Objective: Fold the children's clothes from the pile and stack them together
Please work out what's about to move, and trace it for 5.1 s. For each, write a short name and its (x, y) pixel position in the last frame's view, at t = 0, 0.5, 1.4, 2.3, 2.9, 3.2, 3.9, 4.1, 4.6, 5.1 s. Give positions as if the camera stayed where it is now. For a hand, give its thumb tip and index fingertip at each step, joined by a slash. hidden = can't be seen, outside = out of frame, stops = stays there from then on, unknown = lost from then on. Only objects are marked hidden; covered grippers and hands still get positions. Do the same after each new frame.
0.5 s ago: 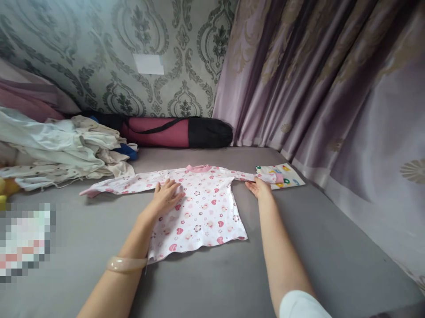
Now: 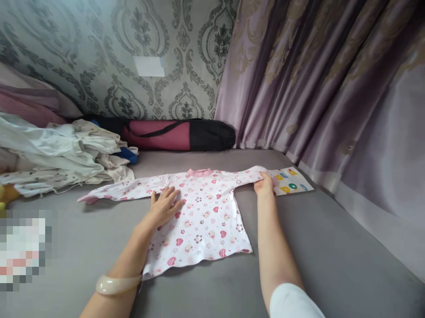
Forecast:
pink-patterned white long-sleeve child's shirt: (199, 216) (197, 215) (198, 216) (203, 215) (206, 217) (207, 217) (206, 215) (200, 214) (202, 215) (198, 215)
left hand: (182, 201)/(181, 193) (178, 197)/(180, 193) (182, 178)/(176, 177) (216, 167)/(216, 167) (229, 173)/(222, 173) unknown
right hand: (258, 173)/(262, 171) (240, 168)/(252, 154) (228, 187)/(233, 187) (234, 188)/(231, 183) (234, 188)/(230, 184) (234, 192)/(228, 185) (234, 178)/(228, 176) (228, 179)/(220, 176) (227, 177)/(221, 176) (215, 179)/(218, 173)

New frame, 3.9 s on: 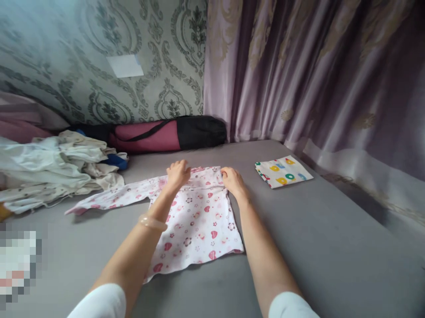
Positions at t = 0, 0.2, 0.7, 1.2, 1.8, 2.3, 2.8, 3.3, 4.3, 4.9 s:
pink-patterned white long-sleeve child's shirt: (197, 215) (190, 215) (192, 216) (186, 216) (187, 216) (187, 216) (186, 215) stops
left hand: (189, 168)/(188, 164) (164, 179)/(161, 178) (166, 183)/(164, 185) (161, 176)/(160, 177) (161, 180)/(163, 180) (157, 182)/(162, 183) (157, 181)/(158, 181) (180, 187)/(182, 181) (172, 187)/(178, 183) unknown
right hand: (225, 173)/(219, 172) (218, 175)/(211, 173) (218, 173)/(212, 173) (206, 176)/(209, 170) (203, 178)/(210, 169) unknown

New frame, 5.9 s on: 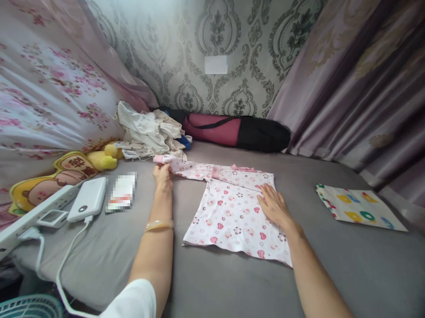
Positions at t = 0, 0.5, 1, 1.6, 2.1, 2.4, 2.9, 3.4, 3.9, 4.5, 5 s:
left hand: (171, 163)/(167, 163) (168, 164)/(163, 160) (166, 161)/(167, 160) (164, 159)/(166, 158) (184, 154)/(180, 150) (222, 158)/(221, 146) (221, 170)/(218, 166) (217, 181)/(213, 165) (212, 182)/(223, 169) (212, 183)/(222, 171) (213, 183)/(223, 173)
right hand: (260, 196)/(260, 186) (261, 196)/(260, 187) (242, 186)/(249, 178) (212, 179)/(217, 171) (226, 176)/(225, 174) (245, 171)/(232, 176) (262, 170)/(247, 175) (261, 173)/(262, 170) (271, 181)/(271, 184) (278, 184)/(282, 181) (268, 176)/(265, 174)

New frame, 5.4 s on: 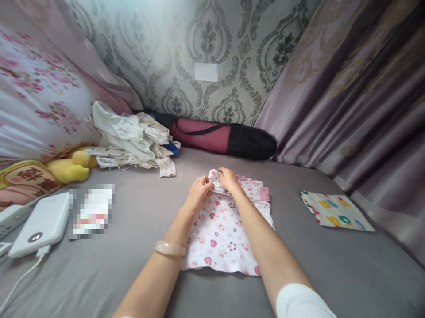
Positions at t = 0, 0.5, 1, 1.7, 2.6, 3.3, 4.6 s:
left hand: (207, 190)/(214, 189) (203, 192)/(211, 188) (206, 189)/(212, 178) stops
right hand: (219, 172)/(217, 170) (210, 171)/(209, 171) (215, 182)/(210, 178) (232, 194)/(234, 185) (257, 185)/(258, 187) (262, 181)/(258, 182) (261, 191)/(262, 193)

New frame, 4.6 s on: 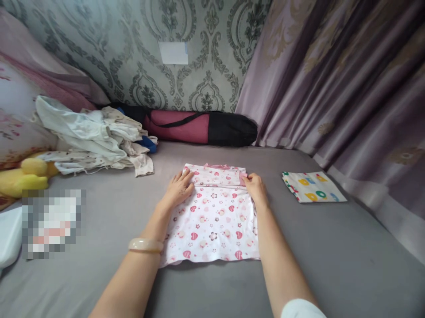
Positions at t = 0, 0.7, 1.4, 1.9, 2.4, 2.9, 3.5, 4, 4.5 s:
pink-patterned white long-sleeve child's shirt: (212, 211) (210, 212) (210, 212) (210, 212) (210, 212) (213, 214) (215, 208) (215, 194) (213, 188)
left hand: (192, 184)/(193, 173) (193, 181)/(194, 172) (191, 183)/(193, 174) (191, 183)/(192, 175) (179, 199)/(175, 192) (170, 243)/(165, 233) (162, 220)/(166, 206) (177, 181)/(174, 184) (178, 169)/(177, 177)
right hand: (244, 178)/(246, 179) (197, 179)/(200, 169) (220, 181)/(227, 173) (223, 181)/(232, 174) (263, 206)/(264, 215) (261, 238)/(269, 247) (269, 237)/(258, 222) (257, 200)/(256, 197) (247, 178)/(246, 184)

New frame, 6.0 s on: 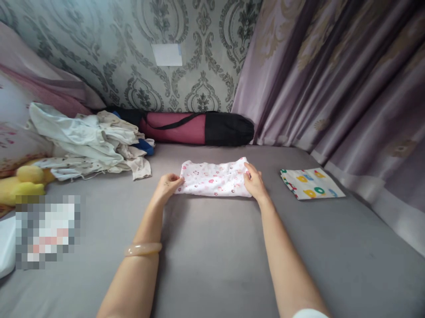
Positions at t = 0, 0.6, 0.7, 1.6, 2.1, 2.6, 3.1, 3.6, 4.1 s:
pink-patterned white long-sleeve child's shirt: (214, 178) (213, 180) (213, 179) (218, 217) stops
left hand: (185, 179)/(180, 183) (186, 181)/(178, 190) (187, 183)/(179, 191) (179, 219)/(172, 222) (215, 221)/(204, 199) (229, 246)/(228, 220) (236, 266)/(238, 234) (231, 251)/(235, 232) (205, 213)/(202, 198)
right hand: (246, 175)/(242, 165) (246, 180)/(248, 189) (242, 182)/(247, 189) (264, 221)/(265, 221) (231, 228)/(230, 208) (241, 200)/(236, 196) (222, 193)/(222, 195) (226, 194)/(222, 192) (211, 220)/(210, 202)

